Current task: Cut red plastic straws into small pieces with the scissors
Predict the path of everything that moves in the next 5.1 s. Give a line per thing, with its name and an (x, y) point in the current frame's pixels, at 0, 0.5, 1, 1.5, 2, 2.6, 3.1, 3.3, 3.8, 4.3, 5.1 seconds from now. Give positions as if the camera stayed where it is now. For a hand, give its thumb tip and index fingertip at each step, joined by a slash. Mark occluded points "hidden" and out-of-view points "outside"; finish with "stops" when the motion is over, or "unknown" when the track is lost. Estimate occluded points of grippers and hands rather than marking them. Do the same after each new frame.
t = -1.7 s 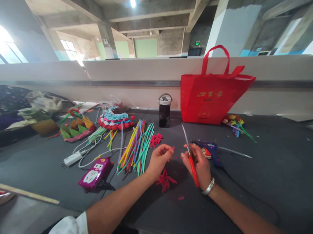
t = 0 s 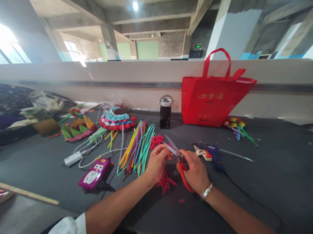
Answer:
red-handled scissors: (180, 160) (180, 160) (180, 160) (180, 160) (180, 160) (181, 161) (181, 162) (182, 162) (188, 157) (190, 155) (188, 158)
small red straw piece: (169, 146) (169, 146) (169, 147) (169, 146) (170, 146) (169, 145) (170, 145) (170, 146) (158, 139) hidden hidden
left hand: (170, 149)/(169, 151) (170, 148)/(170, 150) (170, 148)/(169, 150) (170, 148)/(170, 150) (170, 148)/(170, 149) (170, 147)/(170, 153) (170, 148)/(171, 153) (170, 147)/(170, 152) (158, 138)/(157, 141) (174, 167)/(178, 170) (178, 172)/(177, 168)
right hand: (180, 162)/(178, 151) (180, 162)/(178, 151) (181, 162)/(178, 152) (180, 162)/(178, 152) (179, 161)/(177, 153) (180, 162)/(177, 152) (180, 162)/(177, 153) (180, 160)/(179, 153) (183, 156)/(183, 150) (184, 154)/(184, 148) (182, 158)/(182, 149)

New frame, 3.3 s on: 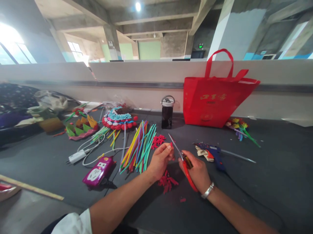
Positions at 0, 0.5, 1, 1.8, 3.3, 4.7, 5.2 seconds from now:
red-handled scissors: (183, 161) (189, 156) (191, 154) (189, 158) (190, 158) (181, 162) (181, 162)
small red straw piece: (171, 146) (160, 138) hidden hidden hidden hidden hidden
small red straw piece: hidden hidden hidden (181, 168) (181, 159) (173, 145) (172, 147)
left hand: (171, 146)/(172, 151) (160, 138)/(159, 140) (175, 166)/(179, 169) (179, 171)/(178, 167) (179, 158)/(179, 159) (173, 149)/(171, 149) (173, 149)/(172, 149)
right hand: (181, 159)/(180, 152) (184, 155)/(184, 149) (185, 154)/(185, 148) (183, 158)/(183, 149) (184, 157)/(183, 149) (182, 164)/(178, 153) (182, 163)/(178, 153)

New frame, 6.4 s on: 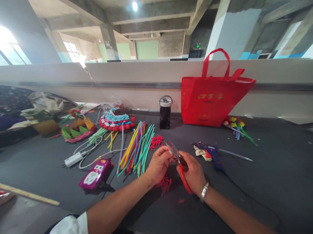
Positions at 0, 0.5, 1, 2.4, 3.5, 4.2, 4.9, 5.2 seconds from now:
red-handled scissors: (179, 162) (179, 162) (179, 163) (187, 163) (181, 160) (180, 160) stops
small red straw piece: (172, 148) (172, 147) (171, 147) (178, 160) (169, 149) (169, 148) stops
left hand: (173, 152)/(171, 152) (173, 152)/(171, 153) (173, 152)/(171, 153) (177, 163)/(179, 163) (171, 150)/(169, 151) stops

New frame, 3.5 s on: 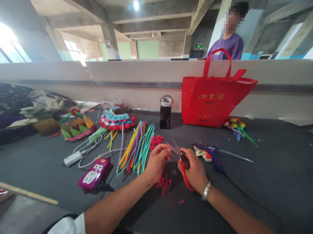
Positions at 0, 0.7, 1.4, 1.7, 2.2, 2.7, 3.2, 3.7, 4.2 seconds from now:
red-handled scissors: (181, 160) (180, 161) (180, 161) (179, 161) (183, 161) (190, 161) (191, 158) (187, 162) (178, 164)
small red straw piece: (170, 149) (169, 148) (170, 146) (169, 145) (170, 147) (179, 160) (180, 160) (174, 151) (170, 148)
left hand: (171, 150)/(169, 151) (171, 151)/(170, 151) (171, 150)/(170, 151) (171, 151)/(170, 151) (171, 151)/(171, 151) (178, 165)/(179, 166) (180, 162)/(179, 162) (174, 154)/(174, 154) (172, 151)/(171, 152)

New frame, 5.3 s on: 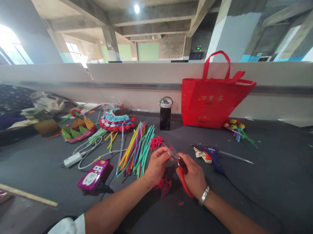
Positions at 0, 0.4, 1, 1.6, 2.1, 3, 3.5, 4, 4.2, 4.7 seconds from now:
red-handled scissors: (179, 165) (179, 165) (179, 165) (178, 165) (179, 165) (190, 163) (191, 159) (191, 159) (182, 163) (178, 164)
small red straw piece: (170, 150) (170, 149) (170, 149) (168, 148) (169, 148) (178, 160) (180, 162) (176, 155) (171, 150) (168, 148)
left hand: (172, 153)/(171, 155) (172, 153)/(171, 155) (171, 152)/(170, 154) (170, 152)/(170, 153) (170, 151)/(169, 153) (177, 164)/(178, 165) (177, 160)/(177, 161) (177, 159)/(176, 158) (171, 151)/(170, 152) (171, 151)/(169, 151)
right hand: (181, 167)/(177, 156) (180, 167)/(176, 156) (181, 167)/(175, 156) (179, 167)/(175, 157) (180, 167)/(175, 157) (181, 162)/(183, 151) (184, 159)/(184, 150) (185, 157)/(186, 150) (181, 164)/(179, 153) (181, 167)/(176, 155)

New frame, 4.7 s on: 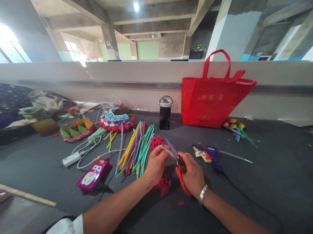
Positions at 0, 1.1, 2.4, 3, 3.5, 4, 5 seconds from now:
red-handled scissors: (178, 163) (179, 162) (179, 163) (187, 161) (188, 164) (197, 156) (189, 167)
small red straw piece: (167, 148) (168, 147) (169, 148) (169, 149) (177, 161) (177, 160) (162, 144)
left hand: (170, 151)/(169, 151) (170, 151)/(168, 151) (172, 153)/(170, 153) (170, 152)/(170, 153) (177, 163)/(177, 165) (175, 160)/(175, 161) (160, 149)/(164, 145)
right hand: (181, 167)/(176, 155) (181, 165)/(176, 154) (180, 165)/(176, 154) (181, 159)/(182, 152) (181, 161)/(182, 152) (188, 155)/(188, 149) (184, 168)/(178, 161)

